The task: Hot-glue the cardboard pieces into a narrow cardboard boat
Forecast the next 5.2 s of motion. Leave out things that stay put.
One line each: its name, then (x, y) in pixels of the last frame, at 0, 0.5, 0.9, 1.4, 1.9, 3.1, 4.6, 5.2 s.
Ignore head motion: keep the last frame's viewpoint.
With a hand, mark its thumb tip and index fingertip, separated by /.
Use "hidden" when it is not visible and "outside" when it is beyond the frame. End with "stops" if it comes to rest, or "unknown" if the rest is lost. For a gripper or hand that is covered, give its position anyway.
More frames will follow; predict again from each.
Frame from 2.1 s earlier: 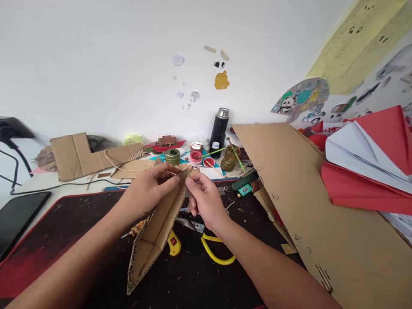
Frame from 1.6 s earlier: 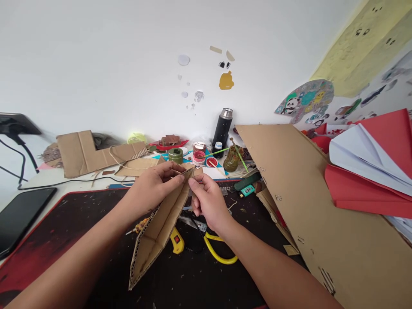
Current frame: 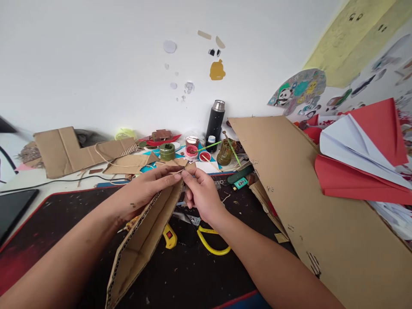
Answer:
narrow cardboard boat hull: (144, 236) (143, 226) (139, 223) (146, 217) (149, 218) (153, 219) (154, 220) (156, 220)
left hand: (186, 173)/(189, 170) (181, 168)/(185, 172) (176, 165)/(182, 177) (178, 160)/(178, 170) (180, 163)/(179, 169) (180, 165)/(180, 173) stops
right hand: (181, 169)/(183, 178) (186, 164)/(190, 175) (188, 165)/(190, 174) (184, 167)/(186, 176) (180, 172)/(184, 178) stops

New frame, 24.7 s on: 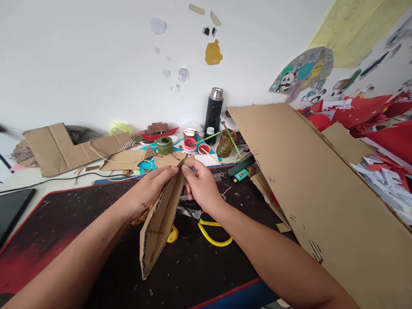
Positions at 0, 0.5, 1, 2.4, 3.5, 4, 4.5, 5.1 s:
narrow cardboard boat hull: (161, 217) (160, 218) (152, 218) (143, 220) (119, 197) (113, 195) (106, 192) (112, 195)
yellow hot glue gun: (173, 233) (173, 233) (173, 233) (173, 233) (151, 215) (151, 199) (164, 170) (158, 166)
left hand: (179, 166)/(181, 177) (178, 166)/(180, 178) (177, 167)/(178, 177) (172, 166)/(175, 177) (132, 143)/(141, 151) unknown
right hand: (180, 165)/(183, 172) (181, 166)/(183, 172) (178, 166)/(181, 172) (176, 168)/(178, 173) (154, 230)/(168, 219) (157, 204)/(168, 203) (175, 171)/(174, 177) (181, 166)/(176, 179)

